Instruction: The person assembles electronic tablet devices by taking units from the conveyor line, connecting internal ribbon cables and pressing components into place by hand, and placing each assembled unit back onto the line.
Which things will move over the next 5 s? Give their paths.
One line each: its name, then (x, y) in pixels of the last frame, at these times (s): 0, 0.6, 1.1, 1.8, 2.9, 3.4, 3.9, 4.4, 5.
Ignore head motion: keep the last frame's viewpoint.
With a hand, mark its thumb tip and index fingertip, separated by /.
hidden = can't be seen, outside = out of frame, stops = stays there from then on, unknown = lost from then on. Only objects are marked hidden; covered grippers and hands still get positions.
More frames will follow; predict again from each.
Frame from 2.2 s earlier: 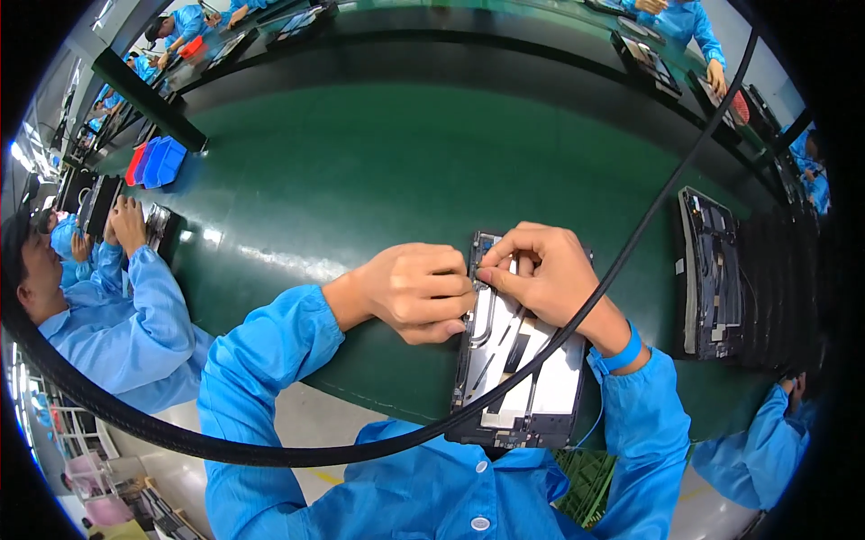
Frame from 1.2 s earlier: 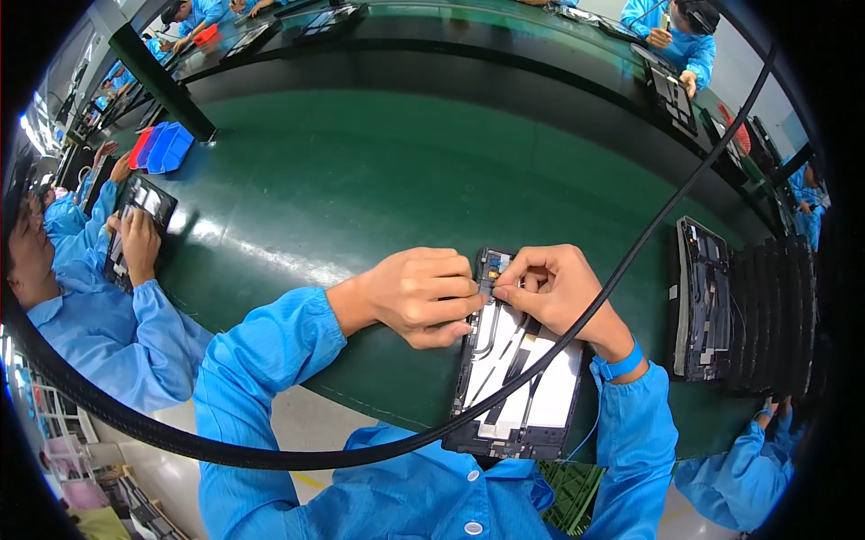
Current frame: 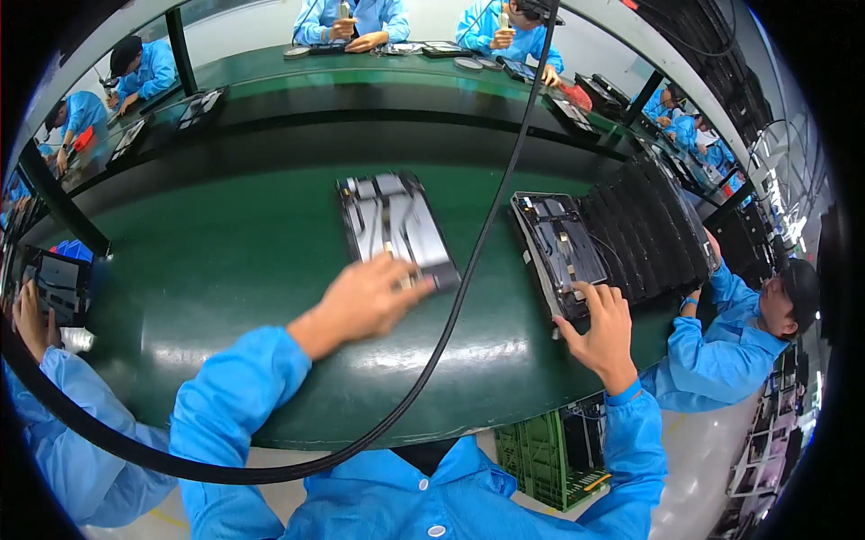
black open-backed tablet: (395, 232) (310, 172) stops
silver-edged open-backed tablet: (560, 256) (556, 232) (417, 372) (421, 366) (408, 357) (409, 346) (411, 340) (420, 349) (435, 364)
left hand: (399, 305)/(425, 286) (374, 297)/(399, 281) (366, 312)/(385, 287) (369, 350)/(397, 285) (368, 352)/(401, 283) (355, 349)/(384, 320) (366, 369)/(381, 343) (381, 367)/(384, 344) (435, 413)/(434, 382)
right hand: (562, 322)/(576, 288) (587, 281)/(573, 250) (427, 449)/(406, 414) (414, 303)/(421, 292) (421, 330)/(429, 321) (425, 348)/(437, 337) (424, 358)/(432, 348) (453, 330)/(452, 324) (465, 335)/(483, 330)

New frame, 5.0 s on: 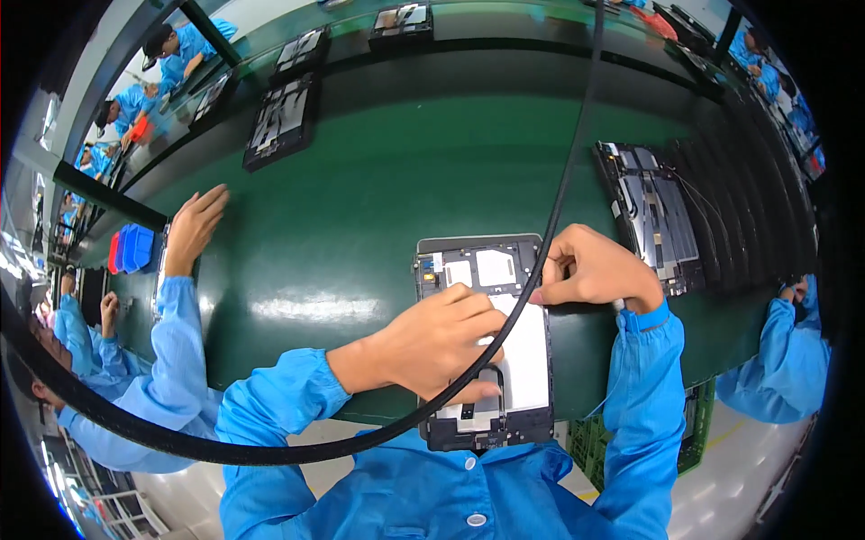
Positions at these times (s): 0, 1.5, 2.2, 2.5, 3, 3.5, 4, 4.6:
left hand: (486, 395)/(492, 358) (502, 356)/(498, 332) (495, 355)/(498, 332) (491, 361)/(503, 325) (507, 346)/(499, 332) (506, 360)/(504, 327) (517, 352)/(505, 333) (407, 273)/(415, 263)
right hand: (535, 303)/(558, 298) (512, 286)/(519, 273) (508, 277)/(515, 267) (510, 276)/(518, 268) (530, 293)/(511, 240) (539, 302)/(515, 240) (548, 301)/(523, 243) (555, 293)/(530, 235)

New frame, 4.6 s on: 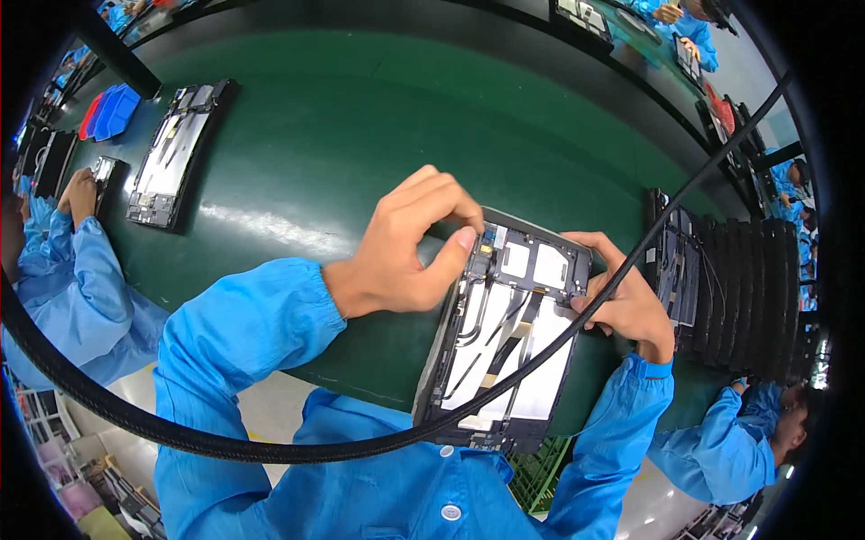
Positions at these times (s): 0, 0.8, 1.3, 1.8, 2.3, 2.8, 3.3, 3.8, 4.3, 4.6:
left hand: (457, 236)/(469, 228) (433, 337)/(439, 336) (425, 338)/(434, 336) (423, 341)/(431, 339) (414, 343)/(422, 340) (409, 382)/(421, 373) (414, 404)/(434, 388) (421, 397)/(437, 384) (428, 363)/(443, 348) (425, 364)/(442, 352)
right hand: (573, 306)/(564, 240) (476, 354)/(468, 342) (492, 357)/(474, 347) (479, 362)/(461, 352) (473, 361)/(457, 358) (475, 370)/(474, 360) (500, 363)/(489, 344) (479, 333)/(491, 323) (478, 321)/(492, 314) (479, 321)/(493, 316)

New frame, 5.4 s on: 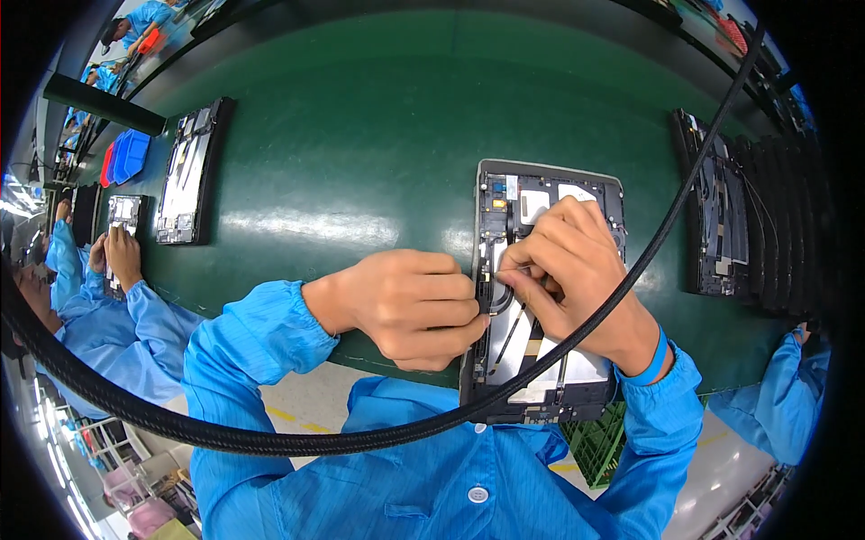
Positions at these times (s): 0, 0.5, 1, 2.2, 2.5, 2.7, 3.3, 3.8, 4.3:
silver-edged open-backed tablet: (545, 293) (548, 291) (539, 306) (560, 301) (556, 301) (555, 304) (554, 292) (539, 291) (529, 278)
left hand: (458, 336)/(479, 317) (461, 323)/(482, 310) (465, 322)/(479, 303) (468, 311)/(478, 285) (475, 305)/(468, 284) (475, 291)/(479, 265) (479, 301)/(473, 269) (474, 279)/(477, 244) (474, 269)/(491, 241)
right hand: (511, 280)/(523, 271) (511, 281)/(523, 271) (496, 270)/(506, 257) (509, 255)/(508, 244) (507, 254)/(507, 240) (508, 253)/(506, 239) (506, 251)/(509, 235) (517, 229)/(508, 212) (517, 230)/(517, 217)

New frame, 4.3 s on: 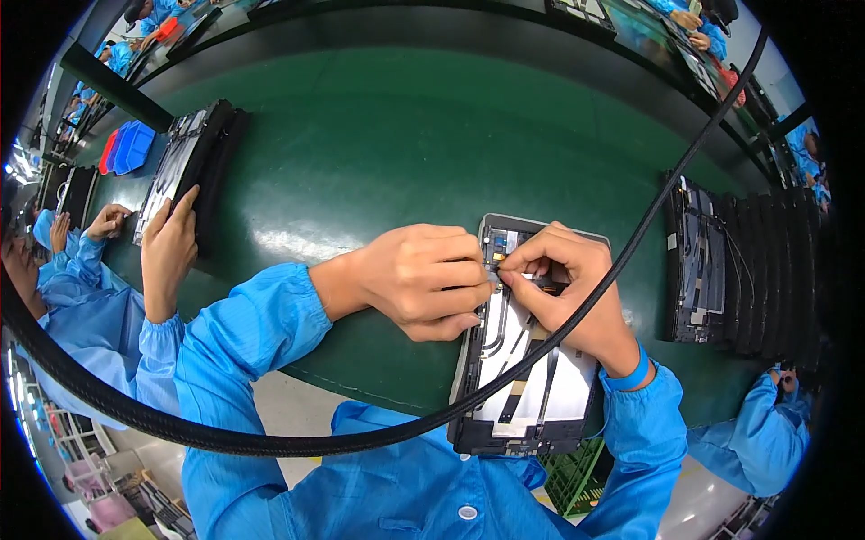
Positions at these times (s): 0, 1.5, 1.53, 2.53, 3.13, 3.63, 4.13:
silver-edged open-backed tablet: (532, 336) (556, 132) (543, 111) (365, 39) stops
black open-backed tablet: (697, 259) (694, 261) (694, 260) (515, 337) (511, 352) stops
left hand: (467, 312)/(486, 287) (500, 224)/(508, 218) (497, 187)/(505, 182) (456, 250)/(486, 203) (450, 307)/(509, 232) (458, 309)/(519, 238) (458, 303)/(512, 230)
right hand: (510, 278)/(512, 267) (664, 323)/(689, 291) (664, 322)/(685, 291) (516, 253)/(499, 213) (531, 269)/(543, 259) (528, 284)/(539, 281) (538, 311)/(556, 305)

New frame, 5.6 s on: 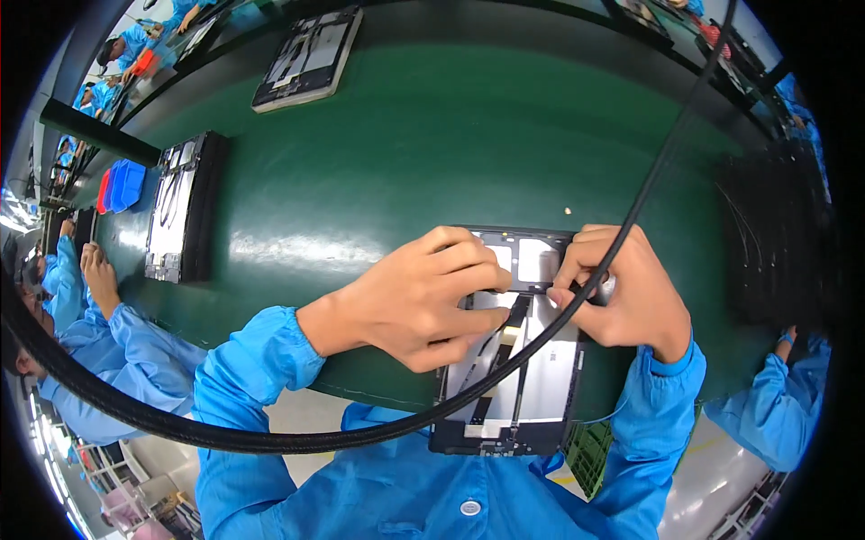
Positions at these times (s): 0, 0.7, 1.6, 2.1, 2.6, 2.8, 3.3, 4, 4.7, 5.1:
left hand: (469, 337)/(493, 316) (515, 360)/(551, 326) (526, 364)/(532, 332) (530, 365)/(528, 329) (533, 365)/(521, 341) (538, 365)/(525, 342) (492, 271)/(504, 253) (422, 404)/(444, 376) (423, 415)/(439, 384) (427, 419)/(443, 389)
right hand: (565, 292)/(572, 287) (578, 302)/(600, 301) (548, 273)/(550, 260) (578, 293)/(568, 209) (561, 308)/(543, 236) (566, 305)/(548, 231) (581, 284)/(561, 208) (478, 356)/(468, 344) (475, 361)/(473, 359) (481, 359)/(472, 354)

